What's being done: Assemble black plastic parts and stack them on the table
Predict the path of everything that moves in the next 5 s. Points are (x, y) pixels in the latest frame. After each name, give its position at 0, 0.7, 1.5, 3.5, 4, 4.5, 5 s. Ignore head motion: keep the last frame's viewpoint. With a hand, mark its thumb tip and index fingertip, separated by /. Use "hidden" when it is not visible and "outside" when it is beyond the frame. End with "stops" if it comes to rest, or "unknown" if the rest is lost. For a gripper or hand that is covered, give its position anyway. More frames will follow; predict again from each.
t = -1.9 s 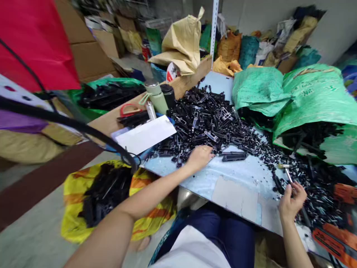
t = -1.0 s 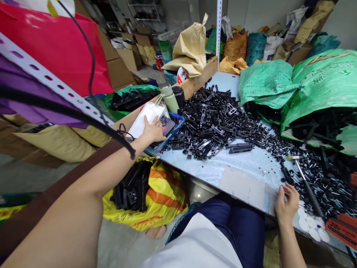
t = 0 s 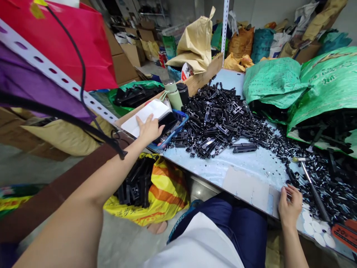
white paper booklet: (146, 116) (146, 116) (147, 129) hidden hidden hidden (166, 129)
black plastic hinged link: hidden hidden hidden hidden hidden (236, 186) (234, 176)
right hand: (283, 189)/(283, 189) (282, 188)/(281, 189) (282, 189)/(281, 189) (263, 200)/(265, 199) (257, 203)/(259, 202) (262, 181)/(264, 180) (249, 112)/(251, 113)

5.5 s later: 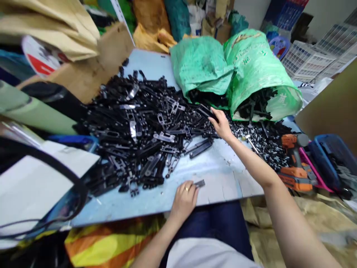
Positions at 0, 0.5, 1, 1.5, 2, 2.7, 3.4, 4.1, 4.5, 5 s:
black plastic hinged link: (199, 184) (202, 190) (211, 192) (218, 198) (203, 192) (208, 213) hidden hidden hidden (213, 204)
black plastic channel piece: (208, 112) (226, 184) (219, 182) (225, 191) (210, 187) (216, 195) (236, 209) (205, 198) (202, 197) (220, 193)
long black plastic arm: hidden hidden hidden hidden hidden hidden (253, 196) (227, 205) (226, 200) (233, 199)
left hand: (198, 195)/(197, 192) (198, 194)/(198, 191) (210, 196)/(211, 185) (219, 202)/(218, 187) (207, 194)/(200, 182) (211, 198)/(215, 192) unknown
right hand: (206, 117)/(206, 109) (231, 194)/(233, 180) (221, 190)/(216, 178) (224, 202)/(217, 181) (214, 191)/(212, 173) (275, 143)/(271, 138) (244, 203)/(237, 194) (231, 210)/(233, 203) (231, 205)/(233, 198) (238, 202)/(241, 194)

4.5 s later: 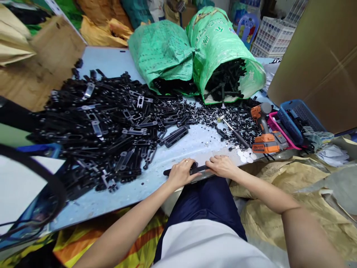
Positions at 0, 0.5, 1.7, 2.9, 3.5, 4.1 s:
black plastic channel piece: (180, 170) (197, 164) (192, 164) (200, 163) (200, 222) (185, 155)
long black plastic arm: (202, 168) (210, 167) (210, 166) hidden hidden hidden
folded black plastic assembly: (176, 138) (176, 138) (176, 138) (176, 138) (176, 138) (179, 131)
left hand: (201, 174)/(194, 165) (210, 126)/(213, 125) (177, 168)/(180, 164) (205, 169)/(200, 160) (171, 226)/(185, 208) (183, 159)/(188, 153)
right hand: (206, 171)/(209, 166) (214, 168)/(217, 162) (206, 159)/(206, 157) (207, 169)/(204, 159) (189, 193)/(179, 195) (182, 134)/(183, 129)

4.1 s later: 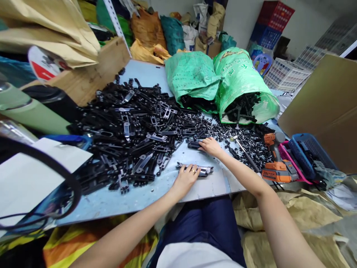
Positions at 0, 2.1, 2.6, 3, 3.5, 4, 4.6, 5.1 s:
black plastic channel piece: (196, 170) hidden (196, 157) stops
folded black plastic assembly: (195, 145) hidden hidden hidden (199, 152) stops
black plastic channel piece with link: hidden hidden hidden (201, 185) (208, 182) (205, 177) (196, 183) (195, 184)
long black plastic arm: hidden hidden hidden hidden hidden (233, 117) (215, 189) (214, 187)

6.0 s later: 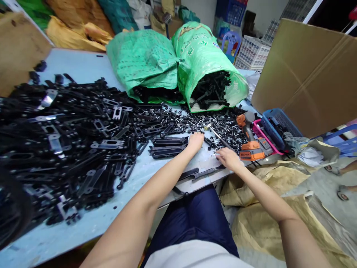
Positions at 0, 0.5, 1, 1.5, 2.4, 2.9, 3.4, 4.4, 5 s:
black plastic channel piece with link: (188, 173) (188, 173) (188, 173) (188, 173) (183, 176) (184, 180) (183, 176) (182, 171) (176, 183)
left hand: (200, 138)/(202, 138) (180, 152)/(179, 154) (170, 174)/(170, 182) (155, 171)/(163, 174) (175, 177)/(169, 171) unknown
right hand: (216, 155)/(215, 153) (225, 133)/(223, 133) (223, 133)/(223, 133) (225, 133)/(224, 131) (217, 128)/(216, 122) (224, 125)/(222, 126) (195, 156)/(202, 155) (191, 174)/(191, 168) (163, 193)/(158, 180)

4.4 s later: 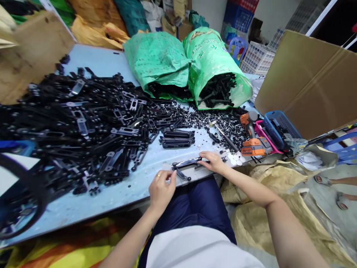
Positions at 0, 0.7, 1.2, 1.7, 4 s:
black plastic channel piece with link: (187, 163) (182, 174) (170, 175) (170, 173) (181, 165)
left hand: (174, 172)/(171, 175) (186, 179)/(181, 186) unknown
right hand: (197, 163)/(197, 159) (173, 177)/(169, 166) (167, 176)/(160, 167) (168, 171)/(161, 165) unknown

